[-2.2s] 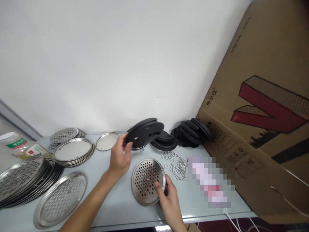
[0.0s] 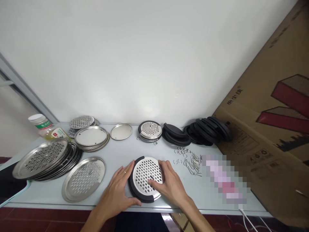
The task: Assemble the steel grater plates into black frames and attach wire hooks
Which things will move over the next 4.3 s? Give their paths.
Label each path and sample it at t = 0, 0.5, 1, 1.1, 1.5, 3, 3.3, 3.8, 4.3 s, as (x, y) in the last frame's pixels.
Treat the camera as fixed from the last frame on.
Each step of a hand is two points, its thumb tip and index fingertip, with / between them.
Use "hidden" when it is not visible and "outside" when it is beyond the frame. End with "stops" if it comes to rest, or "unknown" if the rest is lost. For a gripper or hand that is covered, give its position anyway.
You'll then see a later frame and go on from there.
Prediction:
round perforated steel grater plate: (147, 177) (146, 179) (148, 194) (151, 210) hidden hidden hidden hidden hidden
round black plastic frame: (140, 184) (140, 186) (143, 202) (145, 215) (145, 178) (141, 162) (140, 159) stops
left hand: (135, 201)/(133, 163) (137, 202)/(134, 163) (133, 206)/(143, 186) (129, 205)/(142, 198) (134, 168)/(135, 167) (140, 176)/(139, 161) (170, 171)/(172, 166) (172, 164)/(172, 164) (170, 178)/(171, 177)
right hand: (152, 179)/(156, 164) (151, 171)/(155, 164) (157, 176)/(156, 167) (160, 184)/(157, 177) (167, 183)/(159, 179) (191, 171)/(189, 171) (192, 171)/(188, 169) (192, 170)/(191, 172) (190, 170)/(189, 173)

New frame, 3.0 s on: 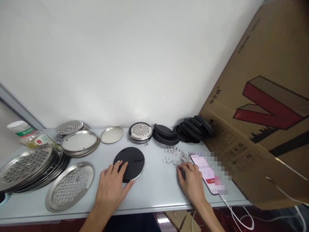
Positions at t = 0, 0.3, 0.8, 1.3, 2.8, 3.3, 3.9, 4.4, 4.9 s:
left hand: (130, 178)/(129, 164) (158, 171)/(161, 165) (162, 164)/(162, 164) (159, 178)/(161, 177) (148, 166)/(152, 165) (147, 169)/(150, 169) (149, 171)/(149, 173) (148, 170)/(149, 174) (150, 172)/(152, 176)
right hand: (180, 169)/(178, 169) (180, 169)/(177, 168) (180, 168)/(180, 170) (178, 168)/(178, 171) (152, 170)/(150, 170) (153, 171)/(154, 175) (151, 173)/(151, 178) stops

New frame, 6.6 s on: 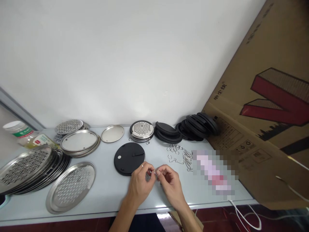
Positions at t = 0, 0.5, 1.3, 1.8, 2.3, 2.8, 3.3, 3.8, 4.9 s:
small wire ring hook: (154, 171) (154, 171) (152, 171) (151, 171) (150, 174) (150, 175) (150, 177) (149, 178) (151, 182)
small wire clip: (157, 173) (156, 173) hidden hidden (152, 176) (152, 177) (152, 179) (152, 180) (153, 183)
left hand: (152, 171)/(154, 174) (151, 171)/(152, 175) (151, 172)/(152, 177) (146, 171)/(147, 175) (146, 174)/(150, 176) (147, 175)/(149, 177) (146, 177)/(147, 179) (144, 178)/(145, 181) (147, 180)/(149, 185)
right hand: (157, 170)/(158, 175) (156, 173)/(153, 175) (157, 172)/(154, 178) (153, 172)/(152, 179) (153, 174)/(152, 183) (152, 174)/(152, 183) (151, 176)/(151, 184) (152, 180)/(151, 182) (154, 180)/(150, 184)

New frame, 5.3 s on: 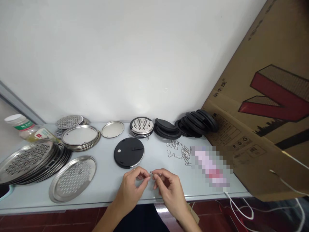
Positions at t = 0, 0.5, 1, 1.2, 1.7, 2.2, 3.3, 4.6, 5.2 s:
round black plastic frame: (129, 152) (129, 152) (129, 152) (129, 152) (129, 152) (129, 152) (129, 152) (129, 152) (134, 171)
small wire ring hook: (151, 174) (151, 174) (146, 174) (146, 176) (145, 179) (144, 186) (149, 181) (148, 165) (155, 155)
small wire clip: (153, 175) (155, 178) (151, 178) (150, 177) (149, 179) (148, 186) (153, 180) (150, 166) (158, 157)
left hand: (148, 176)/(149, 178) (151, 174)/(149, 175) (146, 173)/(141, 179) (145, 175)/(136, 181) (147, 182)/(142, 180) (145, 188)/(142, 185) (147, 183)/(152, 181) (144, 162)/(145, 161) (141, 166)/(135, 150)
right hand: (154, 173)/(151, 173) (153, 178)/(148, 176) (152, 180)/(147, 178) (156, 181)/(148, 178) (153, 180)/(149, 185) (155, 187)/(148, 188) (151, 180)/(145, 177) (151, 165)/(146, 168) (157, 156)/(155, 155)

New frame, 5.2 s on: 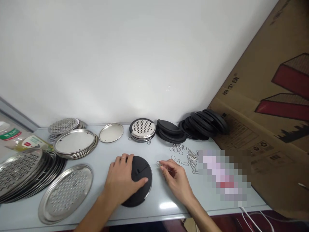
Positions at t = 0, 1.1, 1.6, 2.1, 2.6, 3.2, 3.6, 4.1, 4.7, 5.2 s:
round black plastic frame: (135, 181) (141, 193) (140, 193) stops
small wire ring hook: (158, 164) (150, 168) (149, 167) (150, 168) (150, 170) stops
small wire clip: (161, 166) (153, 173) (152, 174) (153, 175) (153, 177) (153, 178) (153, 179) (152, 177) (153, 177) (155, 177)
left hand: (143, 176)/(135, 157) (148, 187)/(149, 167) (148, 186)/(150, 166) (148, 184)/(148, 168) outside/(154, 204) (146, 218)/(153, 188) (147, 216)/(153, 187) (147, 216)/(153, 187) (147, 214)/(153, 187) (150, 217)/(154, 190)
right hand: (160, 166)/(157, 164) (154, 171)/(147, 168) (154, 173)/(146, 169) (154, 173)/(150, 179) (154, 174)/(147, 177) (155, 174)/(148, 168) (153, 174)/(147, 174) (154, 173)/(147, 171) (153, 173)/(148, 178) (156, 174)/(150, 173)

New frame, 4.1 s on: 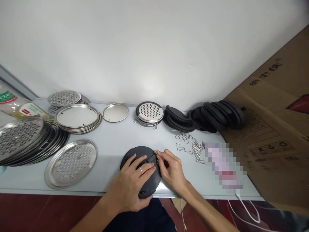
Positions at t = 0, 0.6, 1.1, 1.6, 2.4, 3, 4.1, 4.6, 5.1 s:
left hand: (149, 192)/(157, 169) (150, 190)/(158, 169) (153, 193)/(158, 171) (155, 192)/(159, 170) (157, 190)/(160, 168) stops

